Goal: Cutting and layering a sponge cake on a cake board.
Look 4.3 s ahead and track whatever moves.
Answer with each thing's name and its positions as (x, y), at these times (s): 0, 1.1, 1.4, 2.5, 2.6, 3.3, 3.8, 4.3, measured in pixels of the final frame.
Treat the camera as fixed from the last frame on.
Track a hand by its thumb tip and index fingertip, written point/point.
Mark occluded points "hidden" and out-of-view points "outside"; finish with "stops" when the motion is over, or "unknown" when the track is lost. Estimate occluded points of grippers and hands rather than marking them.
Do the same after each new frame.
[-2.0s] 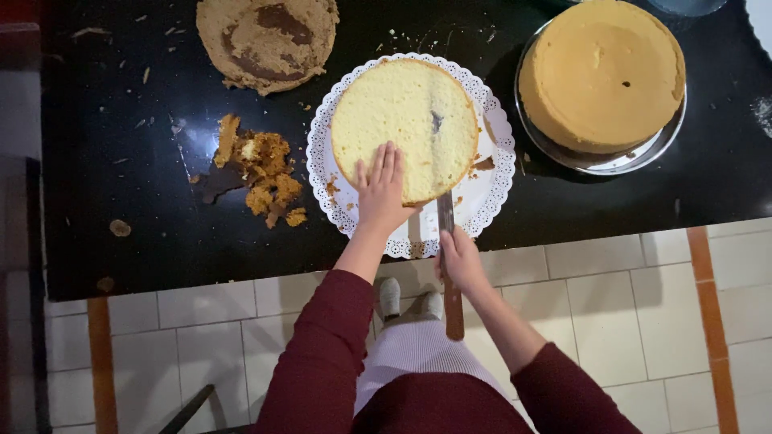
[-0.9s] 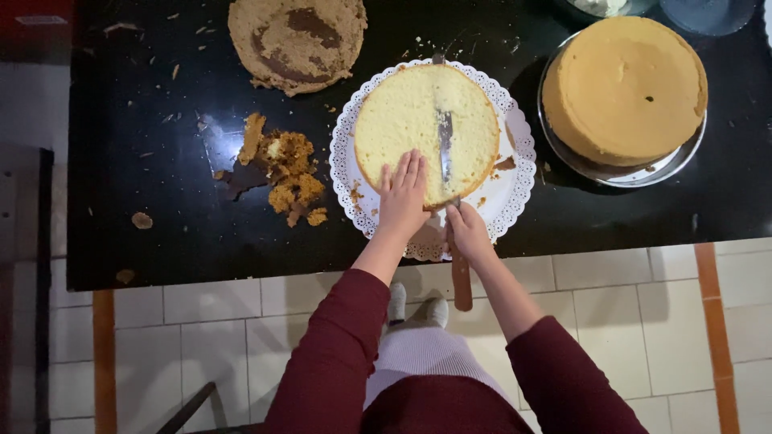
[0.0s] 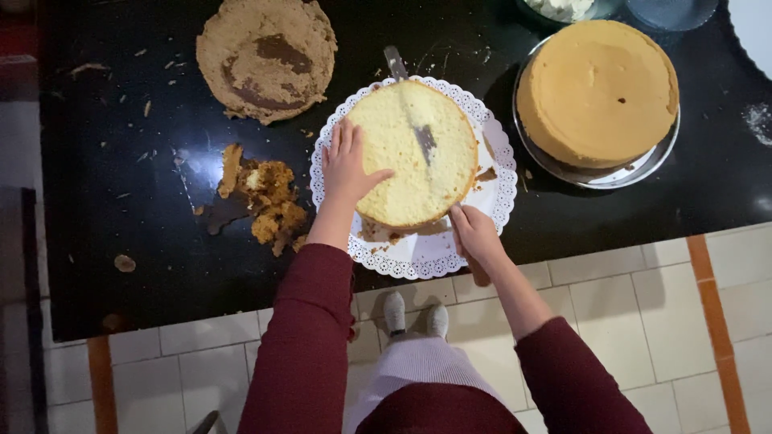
long serrated knife with wooden handle: (434, 163) (376, 167) (402, 157) (482, 126) stops
thin half-moon sponge offcut: (449, 139) (449, 139) (449, 139) (426, 127) (427, 122) (400, 80) (337, 133) (280, 92)
left hand: (392, 174)/(357, 124) (345, 214)/(347, 199) (344, 208)/(342, 196) (408, 156)/(398, 148) (410, 158)/(397, 147) (414, 119)/(406, 86) (341, 153)/(340, 142) (280, 128)/(262, 112)
right hand: (454, 208)/(453, 228) (415, 246)/(416, 265) (503, 201)/(515, 187) (437, 152)/(458, 121) (442, 147)/(461, 119) (405, 42)/outside (337, 103)/(338, 92) (291, 70)/(297, 61)

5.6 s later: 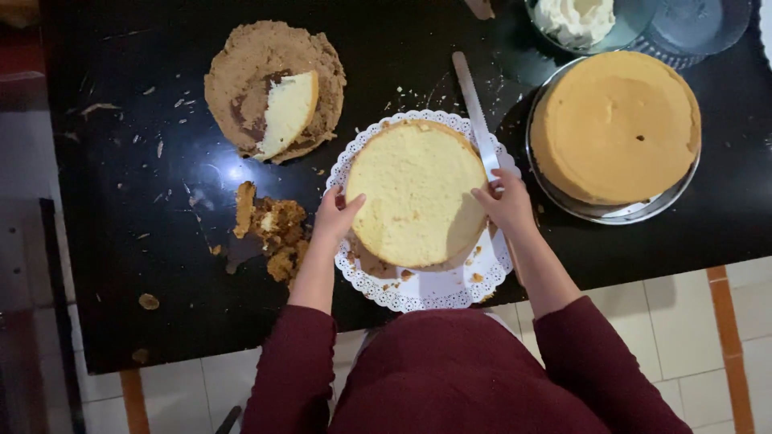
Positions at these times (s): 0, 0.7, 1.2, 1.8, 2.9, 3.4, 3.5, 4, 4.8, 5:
round sponge layer with rough caramelized face: (416, 193) (434, 159) (434, 196) (420, 194) (428, 193) (422, 190) (424, 187) (415, 169) (427, 46) (420, 20)
left hand: (364, 198)/(340, 184) (366, 182)/(356, 164) (363, 219)/(373, 209) (361, 226)/(344, 213) (350, 208)/(371, 200) (326, 206)/(369, 194) (323, 202)/(368, 190) (306, 146)/(359, 136) (331, 24)/(369, 13) (330, 8)/outside
right hand: (473, 193)/(491, 172) (483, 152)/(486, 131) (491, 196)/(480, 179) (453, 183)/(462, 144) (465, 165)/(465, 168) (495, 148)/(457, 164) (505, 141)/(464, 157) (528, 129)/(464, 145) (530, 4)/(471, 21) outside

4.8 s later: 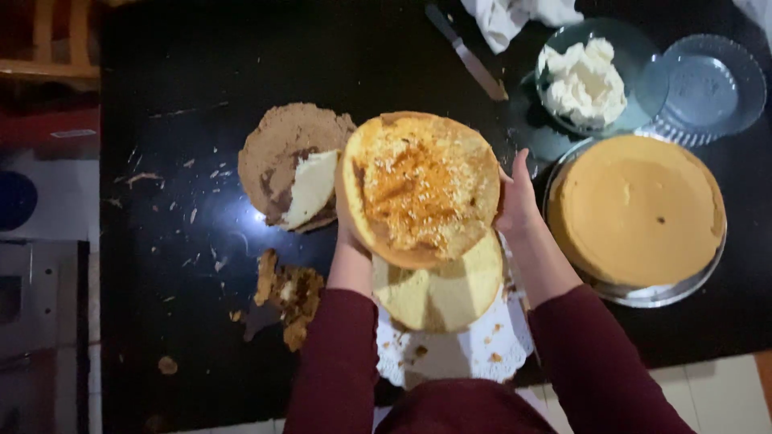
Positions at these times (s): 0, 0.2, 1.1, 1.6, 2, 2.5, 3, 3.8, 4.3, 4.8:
round sponge layer with rough caramelized face: (420, 188) (415, 156) (408, 147) stops
round sponge layer with smooth golden crust: (437, 283) (437, 283) (437, 283) (437, 283) (437, 283) (403, 287) (395, 285) (423, 301) (435, 320) (403, 326)
left hand: (326, 163)/(365, 146) (328, 141)/(361, 123) (358, 156)/(340, 152) (377, 246)/(363, 220) (349, 367)/(333, 344) (361, 361)/(352, 325) (331, 321)/(345, 312) (324, 347)/(354, 318) (338, 338)/(372, 322) (290, 320)/(349, 296)
right hand: (526, 150)/(468, 151) (516, 111)/(464, 115) (461, 135)/(467, 117) (500, 225)/(495, 218) (506, 398)/(513, 380) (418, 405)/(425, 356) (418, 396)/(433, 355) (440, 372)/(443, 342) (484, 326)/(479, 312) outside/(456, 414)

